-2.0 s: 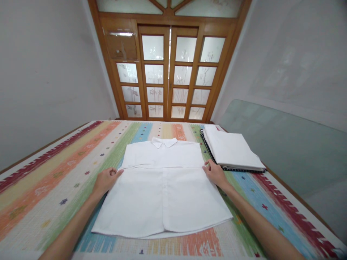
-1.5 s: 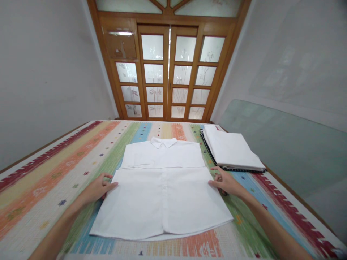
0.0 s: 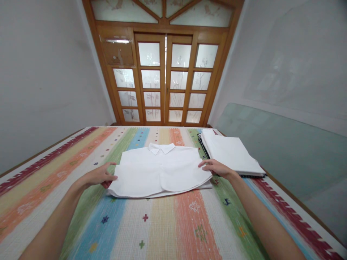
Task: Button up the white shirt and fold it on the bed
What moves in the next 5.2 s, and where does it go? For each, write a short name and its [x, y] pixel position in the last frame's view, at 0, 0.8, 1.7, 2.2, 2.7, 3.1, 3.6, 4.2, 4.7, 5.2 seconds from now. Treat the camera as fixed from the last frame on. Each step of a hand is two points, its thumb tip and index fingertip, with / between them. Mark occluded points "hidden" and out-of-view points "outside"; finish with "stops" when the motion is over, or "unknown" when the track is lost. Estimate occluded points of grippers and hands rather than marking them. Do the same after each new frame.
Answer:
white collared shirt: [161, 172] [159, 169] [160, 171] [160, 172] [160, 172] [160, 172] [160, 172] [159, 171] [165, 177] [163, 174]
left hand: [119, 177]/[118, 167] [122, 161]/[122, 157] [119, 179]/[108, 186] [118, 177]/[114, 176] [171, 173]/[171, 164] [156, 165]/[156, 158] [136, 157]/[133, 152] [169, 197]/[174, 185] [134, 177]/[144, 172] [138, 160]/[135, 156]
right hand: [203, 169]/[199, 168] [195, 156]/[195, 152] [205, 182]/[210, 184] [207, 181]/[208, 179] [163, 162]/[159, 156] [168, 157]/[167, 152] [187, 154]/[191, 150] [158, 153]/[159, 145] [175, 153]/[178, 145] [181, 159]/[184, 148]

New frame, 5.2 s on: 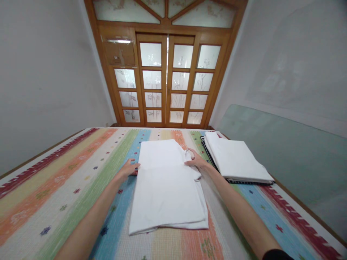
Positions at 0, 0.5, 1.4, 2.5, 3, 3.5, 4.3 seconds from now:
white collared shirt: [166, 179] [166, 179] [168, 177] [168, 185] stops
left hand: [139, 164]/[136, 160] [146, 167]/[146, 161] [139, 157]/[138, 157] [145, 187]/[140, 180] [146, 197]/[146, 195] [140, 192]/[137, 180] [159, 176]/[151, 164]
right hand: [185, 164]/[187, 151] [184, 165]/[182, 157] [195, 156]/[194, 155] [188, 220]/[174, 202] [190, 205]/[180, 202] [195, 221]/[195, 217] [179, 173]/[184, 162]

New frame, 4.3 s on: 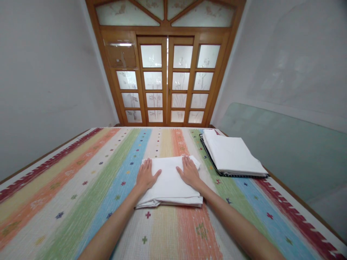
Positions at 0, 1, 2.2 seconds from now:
left hand: [159, 170]/[151, 160] [142, 160]/[145, 160] [163, 166]/[163, 161]
right hand: [177, 167]/[182, 157] [181, 216]/[173, 189] [179, 203]/[166, 200]

